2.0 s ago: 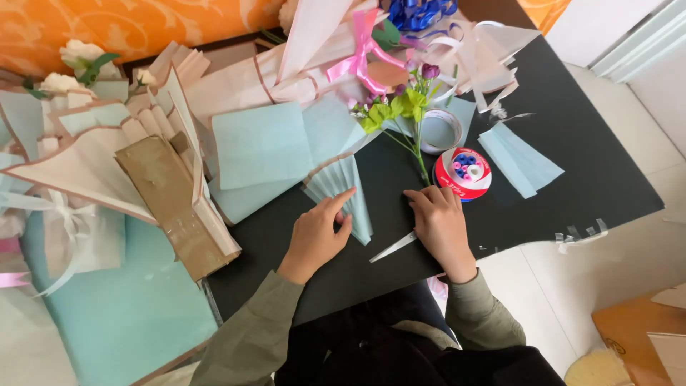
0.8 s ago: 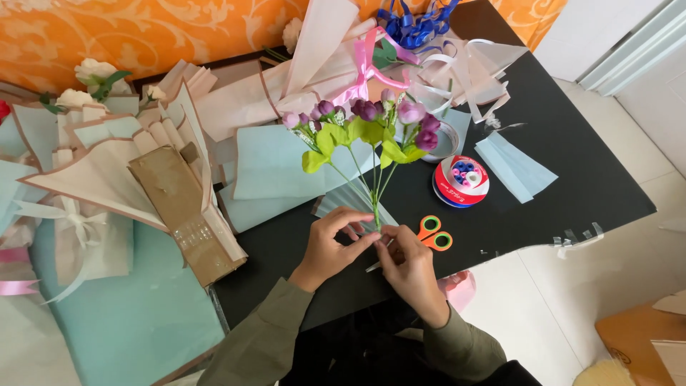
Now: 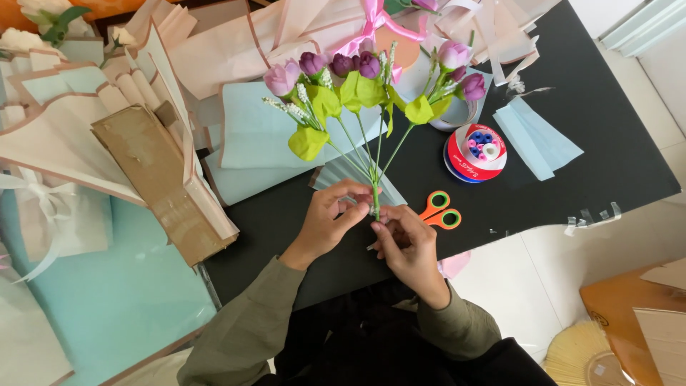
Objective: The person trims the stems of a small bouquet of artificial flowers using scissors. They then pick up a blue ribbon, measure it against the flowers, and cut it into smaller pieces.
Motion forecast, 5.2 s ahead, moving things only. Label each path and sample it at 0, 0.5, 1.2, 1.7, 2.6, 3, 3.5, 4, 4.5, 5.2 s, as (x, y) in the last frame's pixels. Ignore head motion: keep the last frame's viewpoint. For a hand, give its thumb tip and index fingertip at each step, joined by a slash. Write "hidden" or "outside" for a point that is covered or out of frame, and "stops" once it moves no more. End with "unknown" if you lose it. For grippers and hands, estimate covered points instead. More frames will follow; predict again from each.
purple artificial flower bouquet: (367, 110) (362, 118) (333, 115) (324, 111) (333, 109) (334, 111) (329, 119) (330, 118) (340, 121) (355, 128)
orange-handled scissors: (424, 219) (421, 226) (409, 252) (403, 285) (386, 273) (386, 271) (380, 268) (384, 268) (433, 207) (427, 202)
left hand: (374, 204)/(376, 191) (376, 202)/(371, 196) (359, 194)/(355, 189) (353, 189)/(349, 184) (359, 192)/(355, 186) (361, 195)/(357, 189) (361, 196)/(356, 192) (357, 197)/(356, 190) (364, 202)/(360, 194) (374, 212)/(370, 205)
right hand: (375, 224)/(376, 218) (450, 221)/(428, 214) (438, 257)/(420, 243) (409, 331)/(390, 286) (402, 318)/(375, 290) (401, 316)/(373, 289) (389, 308)/(370, 282) (384, 307)/(372, 281) (443, 233)/(449, 220) (377, 231)/(369, 223)

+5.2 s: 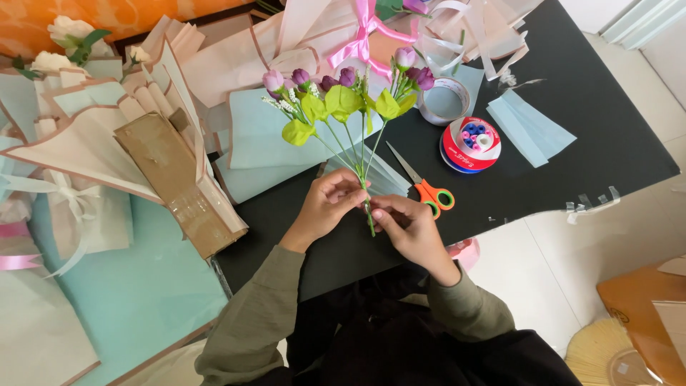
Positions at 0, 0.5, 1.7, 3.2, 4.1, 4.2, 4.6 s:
purple artificial flower bouquet: (348, 115) (342, 117) (335, 114) (336, 123) stops
small piece of clear tape: (368, 205) (370, 200) (384, 204) stops
left hand: (370, 194)/(367, 188) (372, 193)/(368, 188) (351, 180)/(346, 177) (375, 200)/(379, 194) (375, 210)/(379, 205) (375, 209)/(378, 205) (376, 206)/(376, 200)
right hand: (374, 212)/(367, 205) (376, 203)/(369, 208) (384, 200)/(378, 203) (391, 201)/(386, 200) (385, 202)/(381, 199) stops

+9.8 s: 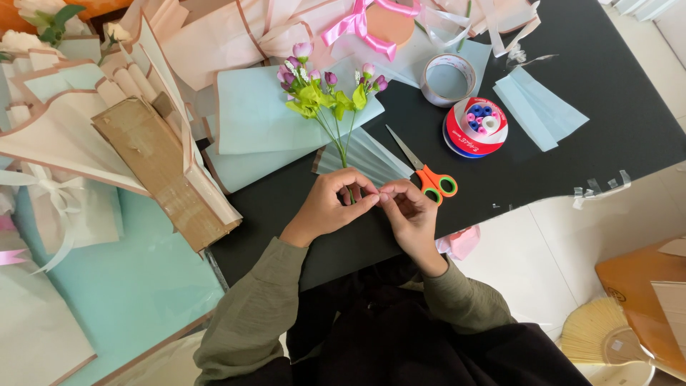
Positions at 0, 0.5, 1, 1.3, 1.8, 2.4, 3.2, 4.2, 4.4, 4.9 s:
purple artificial flower bouquet: (332, 106) (332, 106) (332, 106) (332, 106) (332, 106) (332, 106) (332, 106) (328, 104) (329, 96) (358, 96)
small piece of clear tape: (379, 194) (375, 189) (388, 223) (483, 194) (542, 48) (513, 53) (516, 49) hidden hidden hidden
left hand: (377, 198)/(377, 193) (376, 194)/(369, 185) (385, 227)/(379, 201) (376, 198)/(370, 196) (375, 191)/(363, 193) (379, 196)/(367, 196) (374, 194)/(362, 194) (337, 168)/(324, 173) (319, 157)/(317, 160) (348, 178)/(345, 180)
right hand: (379, 195)/(379, 191) (379, 196)/(375, 188) (394, 223)/(393, 221) (482, 202)/(489, 193) (552, 51)/(547, 50) (527, 56)/(515, 58) (522, 54)/(521, 53) (467, 149)/(469, 129) (413, 222)/(413, 201) (363, 193)/(358, 171)

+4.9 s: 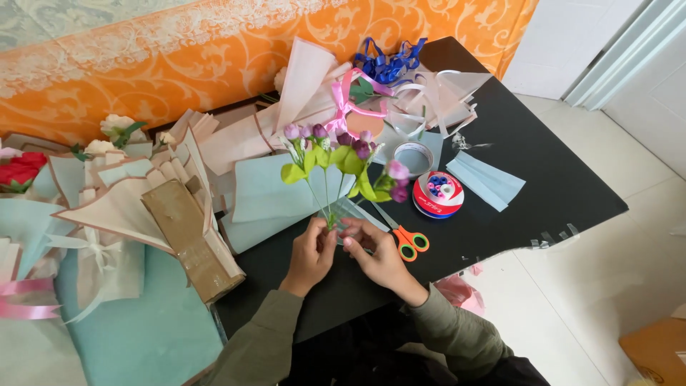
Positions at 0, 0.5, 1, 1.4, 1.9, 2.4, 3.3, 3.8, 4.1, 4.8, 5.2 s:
purple artificial flower bouquet: (338, 169) (359, 180) (337, 206) (293, 186) (287, 179) (291, 179) (296, 172) (286, 176) (273, 180) (274, 179) (274, 167)
left hand: (333, 231)/(331, 234) (340, 236)/(337, 232) (339, 233)/(339, 229) (319, 224)/(320, 222) (327, 225)/(328, 212) (344, 238)/(343, 233) (339, 233)/(328, 234) (343, 238)/(337, 237) (342, 233)/(337, 230) (348, 241)/(349, 234) (337, 229)/(340, 230)
right hand: (342, 240)/(339, 223) (342, 228)/(343, 233) (334, 239)/(337, 244) (333, 242)/(331, 238) (342, 250)/(334, 249) stops

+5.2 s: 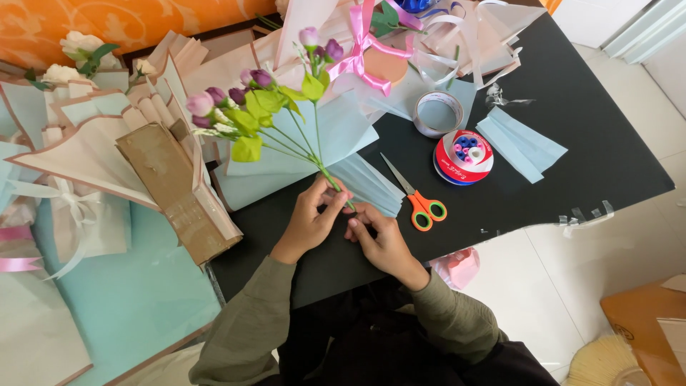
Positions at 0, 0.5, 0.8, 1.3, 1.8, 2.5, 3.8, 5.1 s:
purple artificial flower bouquet: (275, 115) (263, 91) (251, 89) (251, 87) (309, 93) (324, 99) (337, 100) (321, 98)
orange-handled scissors: (415, 196) (415, 196) (415, 196) (415, 196) (415, 196) (414, 206) (382, 226) (392, 214)
pleated light blue paper with brown edge: (367, 183) (348, 187) (340, 209) (376, 163) (312, 176) stops
left hand: (348, 195)/(351, 195) (309, 174)/(316, 175) (304, 172)/(310, 171) (304, 173)/(311, 170) (330, 182)/(336, 178) (341, 188)/(344, 178) (342, 190)/(332, 189) (328, 186)/(338, 177)
right hand: (352, 221)/(345, 215) (363, 216)/(364, 192) (374, 227)/(364, 218) (402, 176)/(399, 169) (388, 208)/(392, 182) (423, 226)/(422, 207) (388, 259)/(383, 221) (399, 243)/(393, 207)

